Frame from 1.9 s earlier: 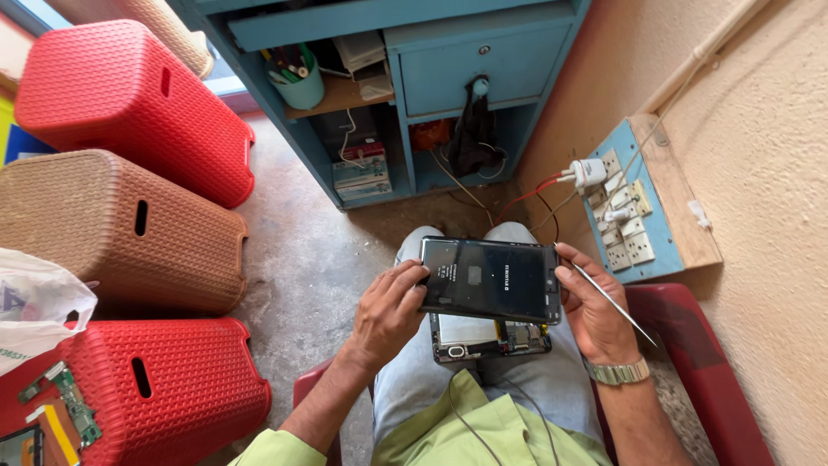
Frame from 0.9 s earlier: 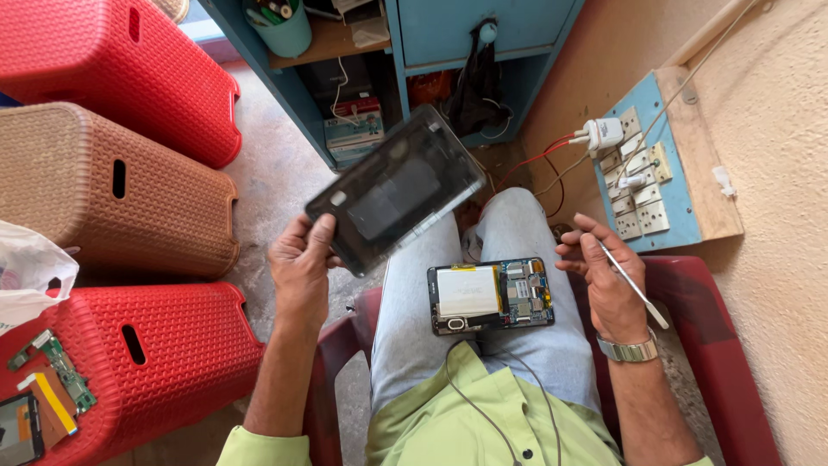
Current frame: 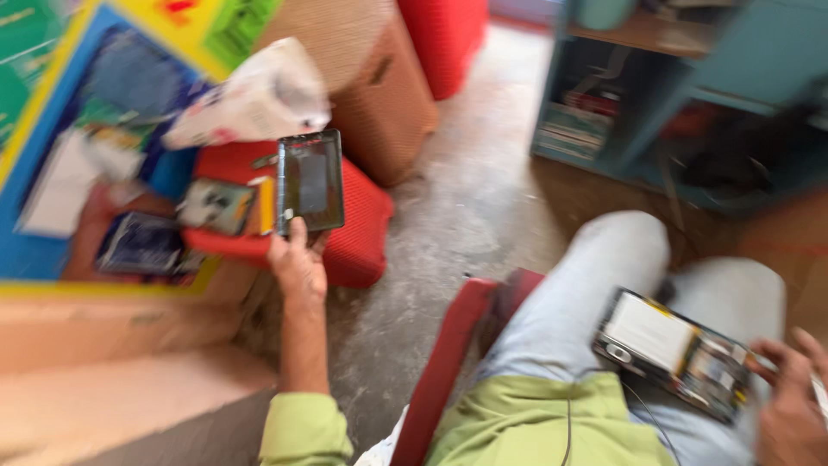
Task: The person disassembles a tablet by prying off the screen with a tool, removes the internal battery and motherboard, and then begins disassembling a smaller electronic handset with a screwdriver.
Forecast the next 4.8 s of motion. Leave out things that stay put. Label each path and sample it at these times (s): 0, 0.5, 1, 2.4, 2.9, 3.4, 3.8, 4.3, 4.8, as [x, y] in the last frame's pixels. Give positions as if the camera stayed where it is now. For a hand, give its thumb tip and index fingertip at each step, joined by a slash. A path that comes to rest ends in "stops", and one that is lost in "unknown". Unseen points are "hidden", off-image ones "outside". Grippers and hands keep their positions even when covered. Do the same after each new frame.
black tablet back cover: [310, 183] [204, 227] [236, 224] stops
opened tablet with exposed battery and board: [674, 355] [674, 355] [674, 355] [672, 339] stops
thin metal pry tool: [818, 392] outside outside outside outside [824, 385] [812, 371] [818, 379] outside
left hand: [293, 222]/[286, 212] [204, 241]/[188, 249] [258, 227]/[246, 223] [599, 333]/[644, 271] [597, 335]/[636, 273] [595, 334]/[633, 275] stops
right hand: [798, 362]/[792, 347] [805, 321]/[769, 314] [798, 360]/[775, 354] [793, 377]/[776, 360] [801, 371]/[790, 359] [772, 358]/[758, 346] [772, 351]/[754, 344] [778, 356]/[759, 348] [789, 377]/[792, 369]

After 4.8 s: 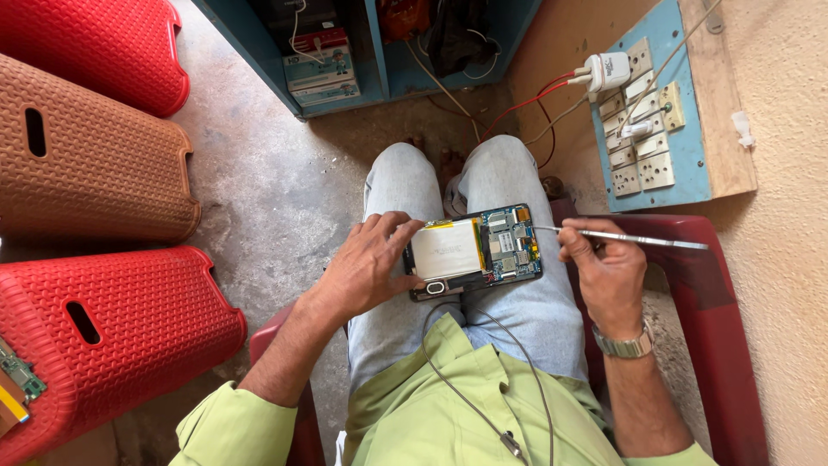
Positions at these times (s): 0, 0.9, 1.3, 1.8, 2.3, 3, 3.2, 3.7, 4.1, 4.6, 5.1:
opened tablet with exposed battery and board: [472, 252] [471, 254] [473, 252] [482, 257] [486, 253] [483, 267] [486, 270] [485, 270] [488, 271] [490, 272] [474, 235]
thin metal pry tool: [621, 237] [570, 300] [598, 283] [575, 289] [569, 256] [564, 270] [568, 275] [562, 266] [567, 263] [570, 265] [585, 255]
left hand: [420, 288]/[421, 221] [474, 280]/[473, 256] [415, 277]/[405, 234] [450, 259]/[447, 221] [451, 291]/[457, 282] [420, 322]/[425, 308] [421, 329]/[407, 314] [416, 334]/[420, 318] [420, 344]/[419, 338] [420, 343]/[421, 336] [394, 230]/[388, 222]
right hand: [564, 234]/[565, 225] [522, 289]/[524, 276] [554, 270]/[549, 253] [541, 270]/[550, 243] [538, 250]/[543, 236] [544, 252]/[541, 244] [545, 255]/[543, 246] [553, 253]/[546, 246] [550, 255]/[555, 252] [553, 257]/[556, 255] [542, 240]/[545, 210]

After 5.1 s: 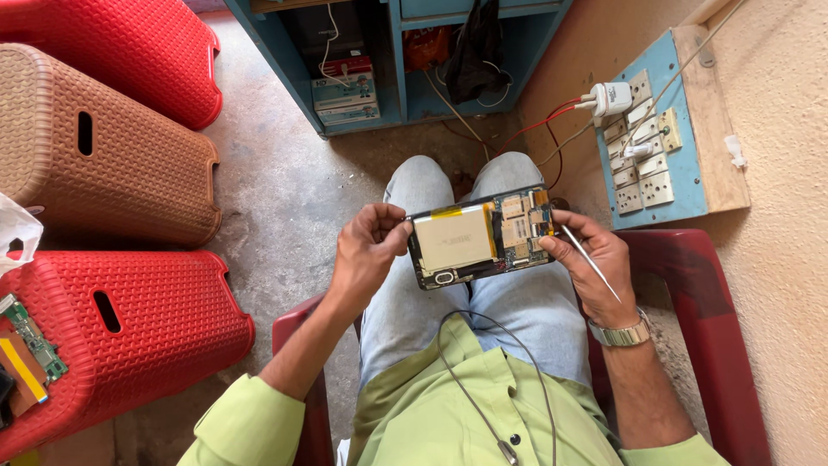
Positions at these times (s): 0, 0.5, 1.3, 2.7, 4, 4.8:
thin metal pry tool: [586, 256] [602, 249] [599, 246] [558, 297] [570, 229] [583, 234]
left hand: [407, 227]/[402, 220] [404, 221]/[402, 216] [406, 223]/[404, 215] [481, 263]/[480, 254] [488, 220]/[485, 217] [486, 222]/[481, 217]
right hand: [546, 242]/[549, 214] [563, 229]/[549, 212] [561, 230]/[551, 210] [524, 283]/[528, 275] [531, 229]/[530, 222] [541, 231]/[539, 224]

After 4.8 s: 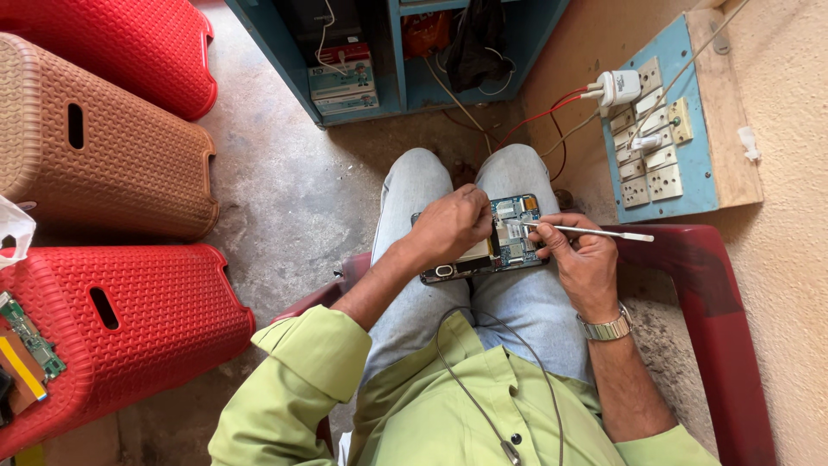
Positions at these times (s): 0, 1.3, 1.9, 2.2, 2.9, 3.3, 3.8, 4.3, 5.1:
thin metal pry tool: [585, 230] [599, 229] [593, 215] [554, 241] [455, 250] [468, 217] [462, 208] [460, 204] [458, 203]
black tape strip: [494, 239] [406, 251] [449, 246] [444, 233] [384, 214] [409, 232] hidden hidden hidden
left hand: [485, 218]/[481, 212] [385, 243]/[389, 228] [440, 238]/[442, 241] [441, 215]/[440, 216] [388, 206]/[380, 189] [426, 253]/[422, 209] [430, 265]/[416, 214] [429, 267]/[412, 219] [429, 267]/[412, 219]
right hand: [542, 227]/[540, 220] [566, 225]/[552, 225] [577, 230]/[558, 223] [542, 240]/[533, 228] [464, 260]/[461, 245] [464, 251]/[475, 204] [464, 262]/[477, 206] [466, 264]/[481, 208] [468, 264]/[482, 211]

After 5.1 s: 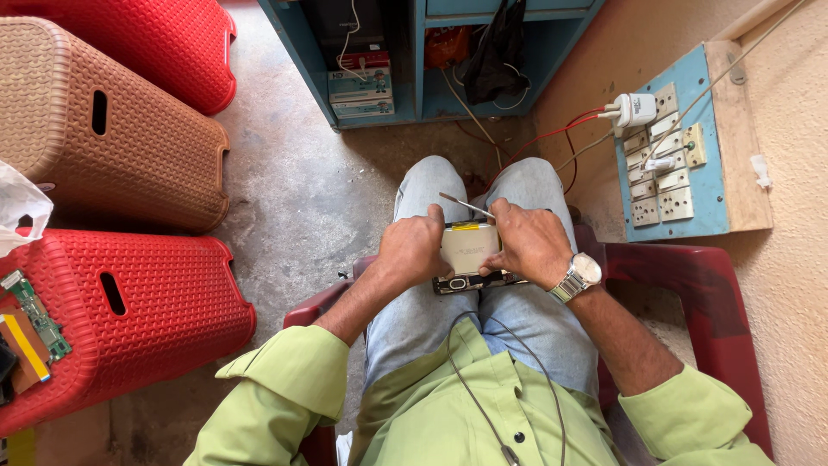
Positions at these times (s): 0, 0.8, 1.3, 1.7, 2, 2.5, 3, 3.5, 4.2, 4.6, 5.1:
thin metal pry tool: [477, 210] [557, 221] [559, 229] [555, 233] [583, 241] [580, 254] [573, 247] [573, 247] [571, 241] [572, 238] [574, 229]
black tape strip: hidden [448, 232] [473, 244] [467, 241] [480, 239] stops
left hand: [445, 271]/[431, 222] [465, 233]/[461, 214] [477, 243]/[465, 212] [467, 241]/[449, 184] [453, 212]/[439, 182] [446, 273]/[444, 214] [443, 273]/[448, 205] [445, 272]/[450, 204] [445, 268]/[451, 210] stops
right hand: [483, 270]/[501, 219] [532, 246]/[540, 229] [542, 256]/[545, 244] [540, 261]/[544, 246] [564, 251]/[565, 243] [561, 261]/[566, 252] [564, 264]/[560, 254] [557, 264]/[557, 252] [559, 257]/[557, 248] [559, 254]/[556, 246] [560, 250]/[557, 243]

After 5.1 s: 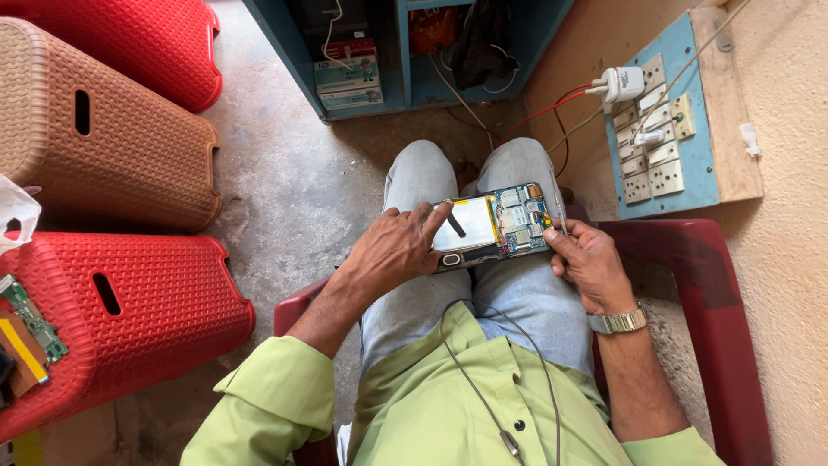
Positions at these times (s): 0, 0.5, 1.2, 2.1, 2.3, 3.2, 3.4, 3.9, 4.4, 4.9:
opened tablet with exposed battery and board: [489, 228] [493, 223] [507, 223] [475, 237] [470, 241] [493, 254] [491, 260] [491, 262] [492, 262] [475, 248]
thin metal pry tool: [561, 214] [567, 162] [578, 169] [564, 218] [554, 237] [574, 228] [577, 231] [587, 233] [590, 236] [569, 251]
left hand: [433, 255]/[440, 201] [454, 228]/[459, 214] [482, 267]/[481, 245] [454, 233]/[461, 207] [452, 229]/[460, 204] [455, 292]/[468, 277] [457, 307]/[468, 293] [456, 309]/[460, 306] [463, 309]/[462, 311] [441, 238]/[436, 217]
right hand: [548, 235]/[546, 229] [562, 201]/[547, 188] [557, 198]/[551, 195] [547, 238]/[544, 233] [536, 254]/[535, 250] [556, 249]/[559, 235] [560, 250]/[562, 239] [559, 250]/[568, 240] [562, 250]/[568, 240] [541, 261]/[542, 247]

